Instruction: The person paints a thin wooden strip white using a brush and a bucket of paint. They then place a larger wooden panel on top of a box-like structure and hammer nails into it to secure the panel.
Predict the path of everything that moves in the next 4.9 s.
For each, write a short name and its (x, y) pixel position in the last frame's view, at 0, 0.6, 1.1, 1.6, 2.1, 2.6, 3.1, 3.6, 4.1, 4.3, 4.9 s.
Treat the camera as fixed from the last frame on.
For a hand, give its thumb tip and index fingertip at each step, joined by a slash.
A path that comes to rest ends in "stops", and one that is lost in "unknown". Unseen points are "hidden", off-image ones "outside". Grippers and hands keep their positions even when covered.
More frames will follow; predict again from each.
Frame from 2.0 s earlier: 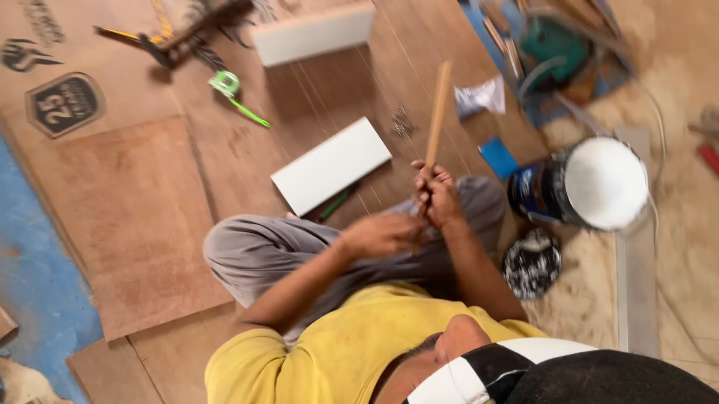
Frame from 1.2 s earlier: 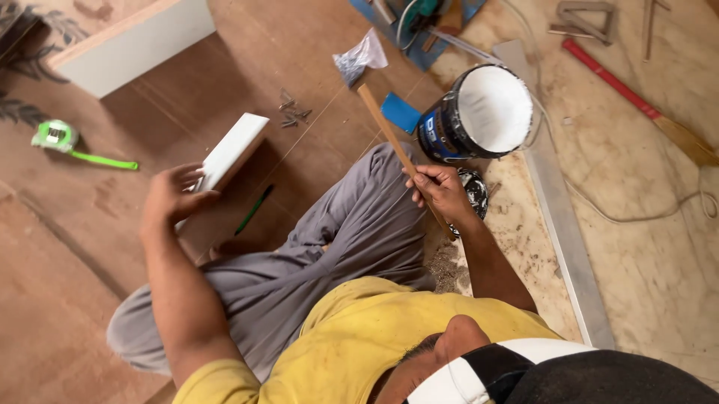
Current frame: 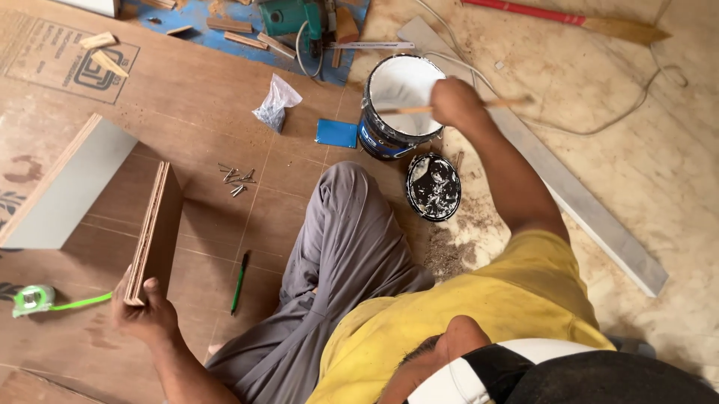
thin wooden stick: (452, 107) (419, 99) (443, 133) (438, 123) (341, 112) (290, 91) (278, 46) (292, 36) (286, 122) (282, 119) (267, 159)
small white laminated plywood panel: (155, 233) (163, 234) (179, 238) (172, 234) (172, 216) (185, 223) (192, 221) (182, 220) (158, 224) (157, 223) (129, 240)
left hand: (152, 276)/(137, 272) (176, 271)/(157, 263) (190, 274)/(171, 269) (187, 266)/(174, 266) (200, 264)/(167, 252) (216, 267)/(187, 256) (219, 262)/(194, 249) (211, 260)/(185, 248) (202, 259)/(169, 252) (201, 260)/(170, 252) (186, 268)/(148, 263)
right hand: (439, 112)/(438, 110) (407, 104)/(405, 106) (441, 157)/(449, 144) (436, 131)/(434, 134) (347, 136)/(343, 114) (291, 96)/(293, 111) (252, 79)/(271, 65) (274, 44)/(283, 39) (286, 123)/(268, 106) (279, 119)/(261, 103) (266, 159)/(246, 146)

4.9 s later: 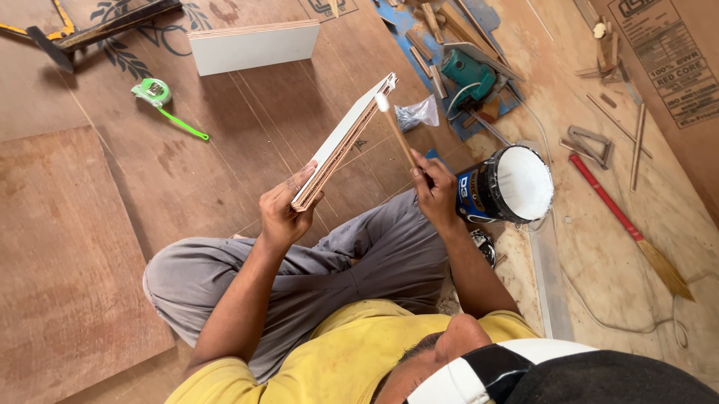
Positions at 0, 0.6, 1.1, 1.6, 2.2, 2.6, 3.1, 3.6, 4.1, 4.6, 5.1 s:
thin wooden stick: (416, 168) (384, 186) (374, 204) (380, 201) (379, 212) (363, 228) (365, 231) (350, 244) (346, 250) (374, 234) (357, 247)
small white laminated plywood panel: (343, 143) (327, 138) (322, 137) (324, 135) (319, 138) (318, 136) (318, 135) (316, 138) stops
left hand: (320, 190)/(312, 167) (311, 189)/(297, 167) (308, 189)/(294, 167) (308, 187)/(296, 170) (305, 191)/(294, 171) (305, 189)/(291, 172) (300, 190)/(285, 176) stops
right hand: (414, 168)/(412, 150) (382, 192)/(380, 174) (367, 209)/(365, 191) (374, 208)/(368, 189) (374, 214)/(367, 196) (352, 228)/(348, 207) (358, 236)/(351, 218) (346, 253)/(343, 233) (346, 260)/(337, 238) (367, 236)/(362, 222) (350, 254)/(344, 234)

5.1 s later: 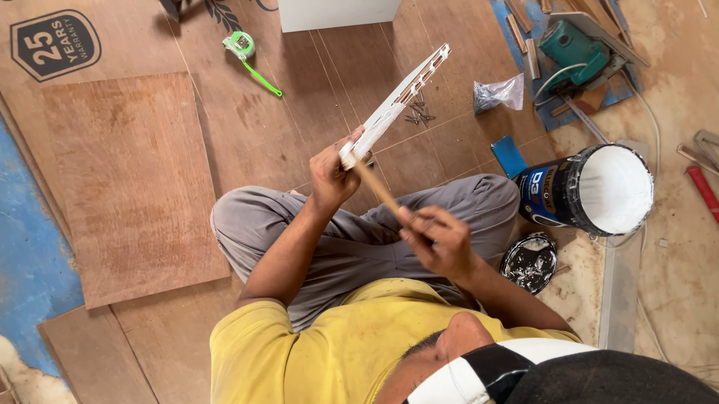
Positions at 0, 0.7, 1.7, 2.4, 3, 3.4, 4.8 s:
thin wooden stick: (411, 224) (398, 224) (480, 173) (505, 189) (509, 174) (514, 175) (477, 195)
small white laminated plywood panel: (395, 104) (398, 109) (416, 119) (422, 136) (424, 136) stops
left hand: (369, 156)/(358, 132) (372, 158)/(364, 136) (381, 158)/(378, 138) (388, 167)/(386, 144) stops
right hand: (402, 230)/(402, 209) (388, 228)/(386, 204) (469, 172)/(475, 159) (498, 177)/(501, 160) (501, 173)/(510, 153) (506, 173)/(516, 155) (472, 190)/(474, 173)

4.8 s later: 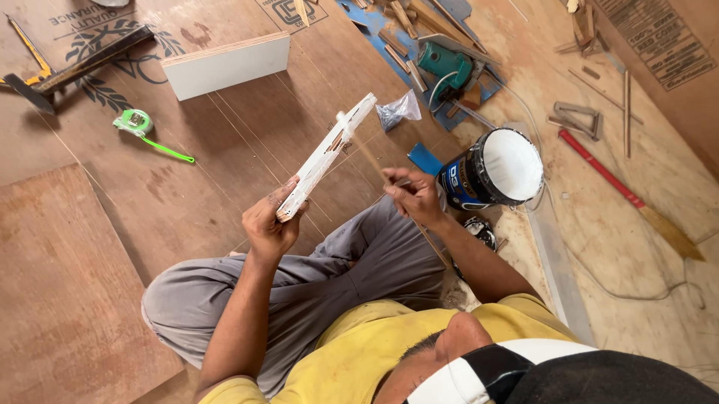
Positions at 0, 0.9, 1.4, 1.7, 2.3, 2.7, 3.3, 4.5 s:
thin wooden stick: (397, 191) (391, 190) (403, 181) (384, 201) (382, 211) (380, 208) (389, 218) (396, 165)
small white laminated plywood panel: (326, 156) (328, 157) (324, 152) (321, 151) (323, 151) (321, 150) (324, 154) (339, 165)
right hand: (390, 188)/(385, 173) (382, 185)/(379, 169) (393, 175)/(390, 161) (375, 197)/(368, 182) (367, 209)/(362, 191) (369, 206)/(365, 188) (375, 215)/(367, 198) (371, 168)/(375, 159)

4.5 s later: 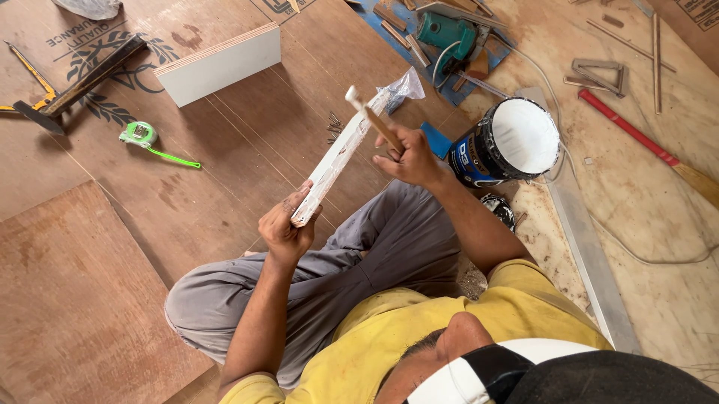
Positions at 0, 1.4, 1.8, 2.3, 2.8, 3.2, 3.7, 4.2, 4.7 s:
thin wooden stick: (401, 149) (487, 202) (485, 150) (529, 137) (556, 175) (514, 206) (480, 184) (433, 169) (419, 193)
small white laminated plywood panel: (339, 157) (317, 158) (328, 166) (323, 173) (319, 179) (322, 177) (335, 167) stops
left hand: (319, 203)/(305, 189) (296, 207)/(277, 194) (306, 208)/(292, 197) (305, 209)/(289, 199) (302, 213)/(287, 203) (305, 213)/(290, 202) (312, 206)/(300, 192) (318, 208)/(305, 194) (318, 207)/(306, 192)
right hand: (376, 155)/(378, 145) (463, 199)/(471, 186) (491, 153)/(491, 158) (498, 134)/(500, 134) (535, 165)/(540, 163) (514, 189)/(513, 185) (473, 178)/(473, 162) (421, 168)/(422, 149) (407, 195)/(405, 180)

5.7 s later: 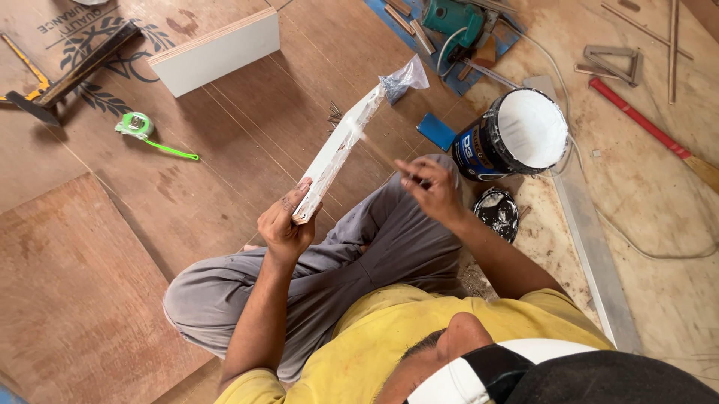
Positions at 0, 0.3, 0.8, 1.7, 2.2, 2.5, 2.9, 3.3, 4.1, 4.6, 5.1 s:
thin wooden stick: (413, 180) (400, 188) (392, 189) (364, 128) (380, 114) (425, 108) (444, 126) (443, 132) (442, 139) (433, 153) (412, 175)
left hand: (319, 199)/(305, 185) (318, 199)/(303, 186) (310, 197)/(305, 185) (294, 195)/(288, 189) (305, 197)/(292, 184) (316, 200)/(300, 186) (319, 203)/(304, 188) (320, 204)/(305, 190) (317, 202)/(302, 187) (317, 203)/(301, 188) (311, 201)/(298, 187)
right hand: (403, 181)/(399, 165) (390, 191)/(386, 177) (384, 195)/(378, 178) (359, 128)/(366, 119) (378, 118)/(380, 113) (418, 109)/(419, 93) (433, 124)/(433, 108) (435, 127)/(433, 112) (434, 136)/(434, 120) (425, 160)/(421, 142) (406, 174)/(400, 157)

